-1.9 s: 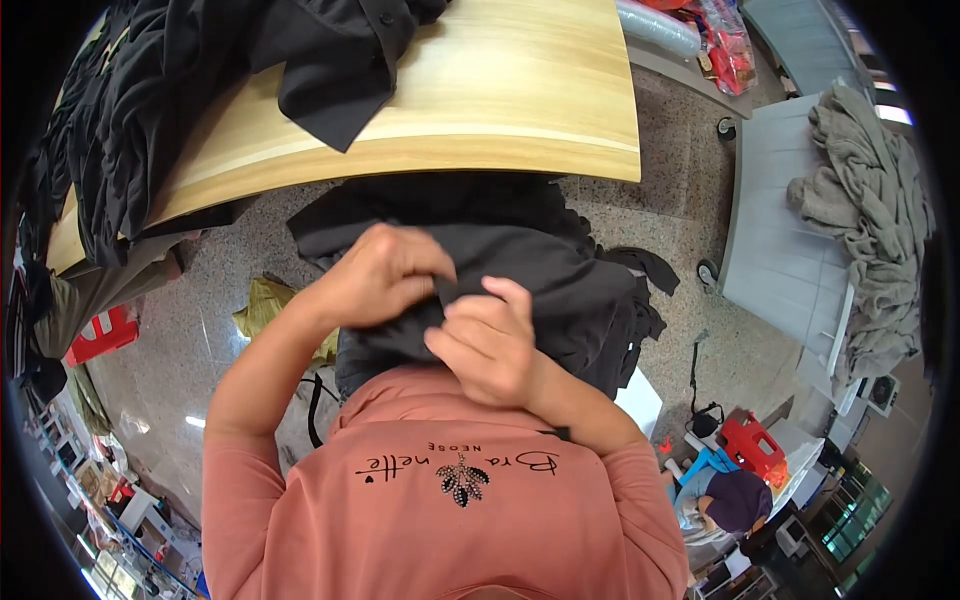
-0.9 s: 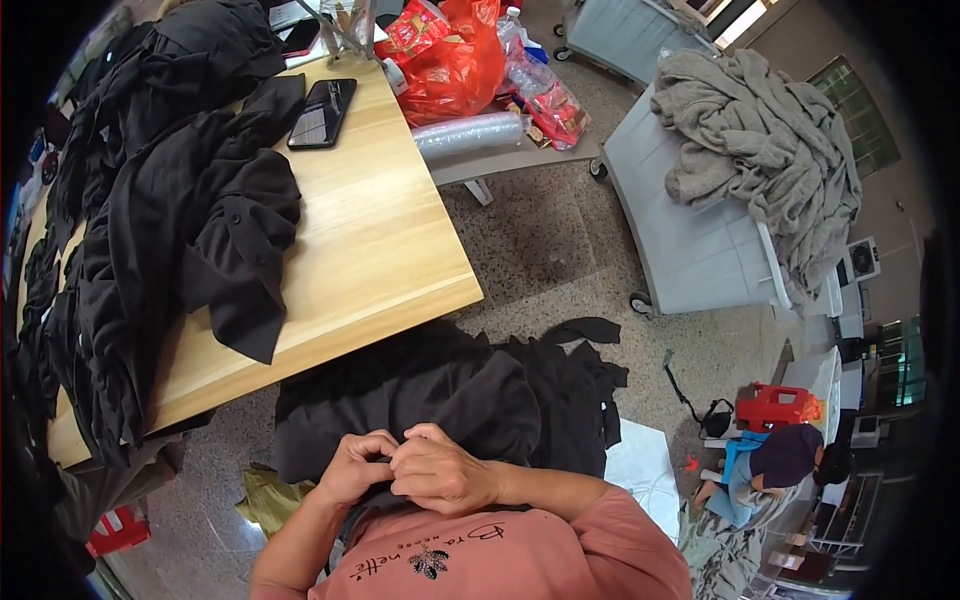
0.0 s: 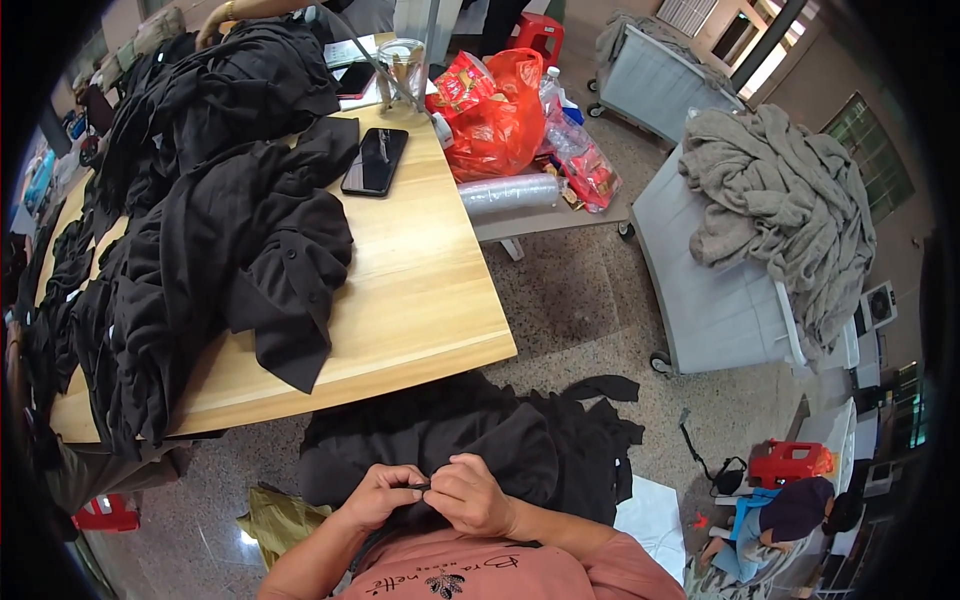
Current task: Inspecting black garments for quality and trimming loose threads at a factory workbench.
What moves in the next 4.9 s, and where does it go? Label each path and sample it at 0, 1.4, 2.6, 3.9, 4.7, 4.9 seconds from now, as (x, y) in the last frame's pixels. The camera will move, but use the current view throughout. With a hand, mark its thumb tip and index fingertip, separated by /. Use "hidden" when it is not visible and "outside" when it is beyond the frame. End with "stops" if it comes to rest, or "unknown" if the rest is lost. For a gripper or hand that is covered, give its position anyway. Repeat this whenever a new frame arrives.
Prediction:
black button-up shirt: (435, 450) (431, 466) (414, 462) (405, 453) stops
left hand: (420, 497)/(425, 493) (417, 486)/(419, 481) (431, 485)/(434, 479) (424, 479)/(431, 474) stops
right hand: (438, 499)/(428, 494) (438, 491)/(448, 491) (440, 488)/(425, 484) (428, 488)/(422, 488) (435, 479)/(427, 479) (430, 482)/(424, 480)

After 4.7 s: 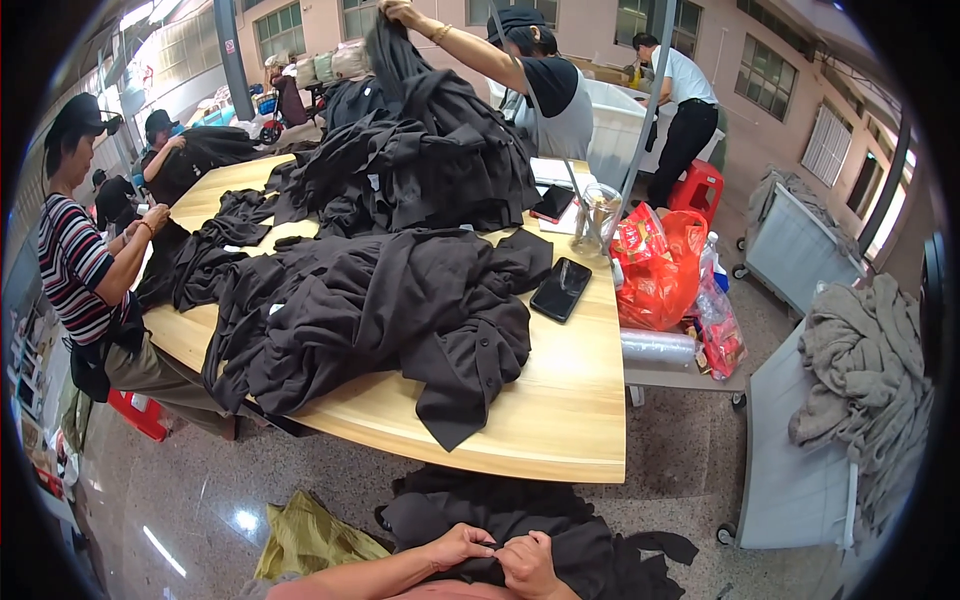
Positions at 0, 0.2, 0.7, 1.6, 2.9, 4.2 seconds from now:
black button-up shirt: (495, 528) (492, 526) (495, 528) (498, 530) (498, 531) (453, 519)
left hand: (491, 553)/(498, 550) (490, 557)/(499, 552) (494, 556)/(501, 551) (494, 551)/(500, 545) (479, 534)/(482, 527) (498, 527)/(490, 522)
right hand: (503, 559)/(497, 555) (498, 559)/(494, 556) (499, 556)/(499, 551) (503, 555)/(510, 560) (519, 537)/(520, 535) (495, 550)/(498, 545)

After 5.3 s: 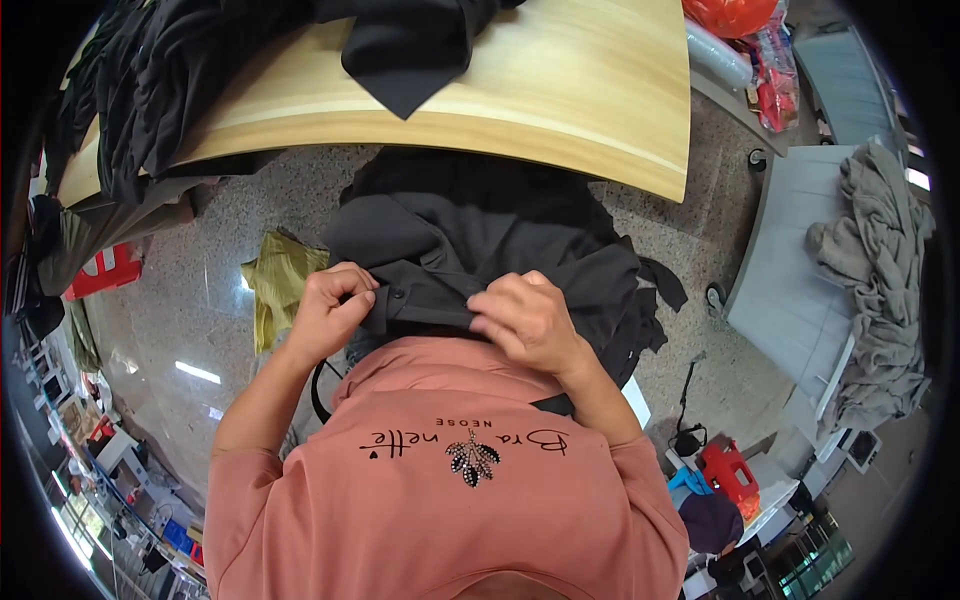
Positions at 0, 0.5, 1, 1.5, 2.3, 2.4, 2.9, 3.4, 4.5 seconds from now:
black button-up shirt: (458, 270) (467, 253) (455, 244) (457, 242) (464, 234) (464, 232) (471, 237) (461, 235) (492, 238)
left hand: (371, 297)/(363, 305) (463, 289)/(467, 277) (490, 282)/(485, 276) (476, 288)/(483, 281) (486, 275)/(490, 266) (488, 277)/(492, 268) (475, 277)/(476, 271) (481, 289)/(480, 277) (480, 263)/(478, 249)
right hand: (478, 319)/(478, 304) (485, 308)/(488, 307) (492, 307)/(499, 307) (493, 304)/(487, 299) (506, 286)/(498, 280) (506, 287)/(498, 280) (508, 288)/(498, 281) (492, 313)/(482, 310) (481, 262)/(478, 255)

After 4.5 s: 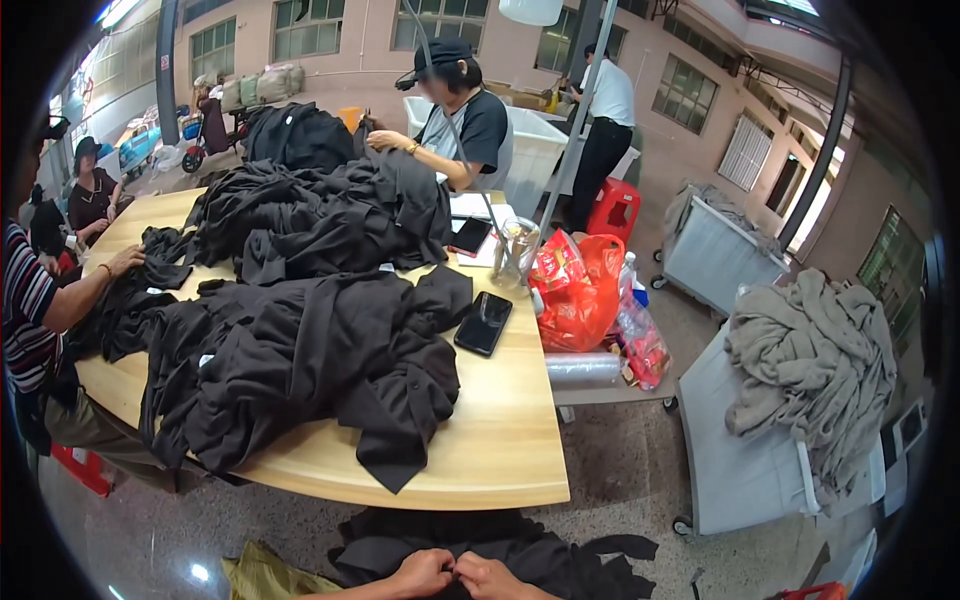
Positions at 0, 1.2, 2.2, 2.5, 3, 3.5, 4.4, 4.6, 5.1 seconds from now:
black button-up shirt: (458, 558) (439, 544) (426, 551) (437, 553) (459, 568) (476, 563) (466, 560) (465, 557) (465, 573)
left hand: (452, 574)/(449, 566) (464, 569)/(465, 564) (460, 576)/(462, 574) (456, 576)/(458, 575) (452, 579)/(453, 575) (439, 583)/(442, 579) (445, 568)/(448, 565) (451, 564)/(454, 561) (434, 567)/(439, 560)
right hand: (453, 574)/(449, 570) (474, 564)/(467, 562) (468, 578)/(460, 574) (465, 579)/(456, 577) (462, 579)/(457, 577) (454, 584)/(451, 577) (460, 573)/(462, 573) (467, 564)/(467, 565) (489, 573)/(488, 572)

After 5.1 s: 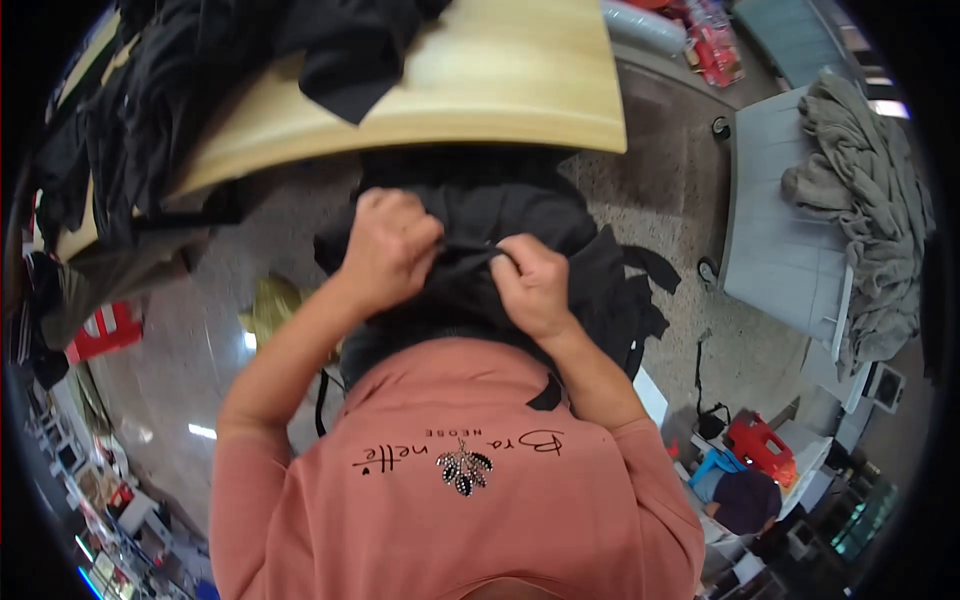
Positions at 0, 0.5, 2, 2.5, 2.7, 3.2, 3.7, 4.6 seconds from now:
black button-up shirt: (468, 255) (460, 248) (453, 247) (447, 245) (447, 253) (443, 258) (444, 261) (439, 238)
left hand: (426, 247)/(430, 234) (431, 234)/(429, 235) (460, 242)/(464, 246) (458, 253)/(461, 240) (458, 249)/(460, 238) (454, 250)/(458, 239) (460, 253)/(466, 238) (463, 235)/(464, 225)
right hand: (501, 257)/(499, 254) (471, 279)/(456, 254) (479, 261)/(462, 243) (471, 251)/(458, 236) (470, 249)/(459, 239) (472, 249)/(461, 239) (475, 246)/(460, 235) (481, 233)/(484, 238)

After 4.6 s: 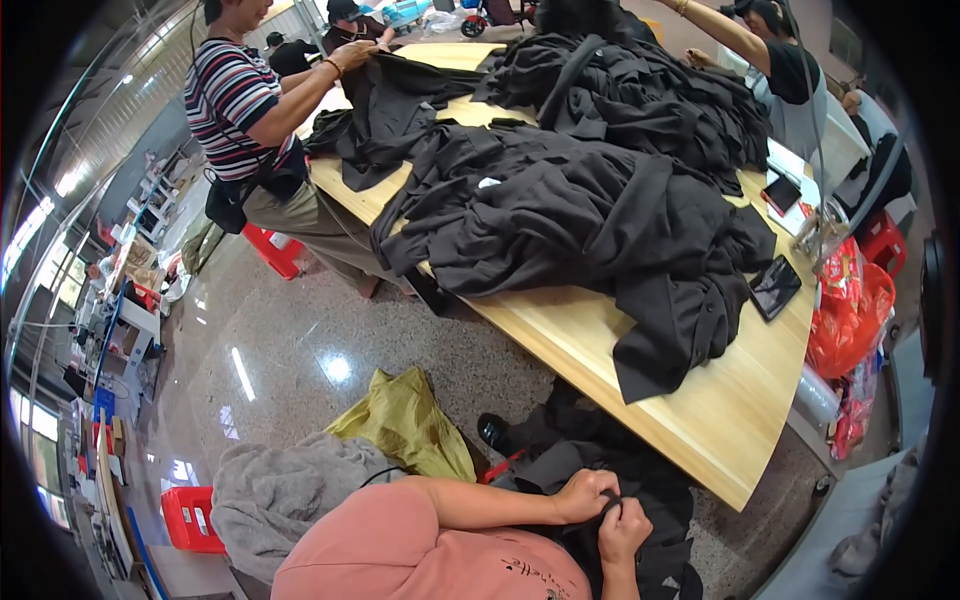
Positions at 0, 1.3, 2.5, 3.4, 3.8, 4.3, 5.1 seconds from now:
black button-up shirt: (593, 487) outside hidden hidden hidden hidden hidden
black button-up shirt: hidden (617, 528) (589, 504) (580, 501) (590, 514) (591, 516) (603, 521)
left hand: (607, 497)/(613, 491) outside (533, 439)/(530, 434) (503, 450)/(507, 440) (546, 481)/(565, 469) (572, 479)/(563, 485) (588, 512)/(602, 505)
right hand: (619, 504)/(618, 509) outside (637, 565)/(678, 538) (660, 550)/(663, 551) (577, 557)/(580, 551) (606, 544)/(612, 538) (591, 529)/(595, 518)

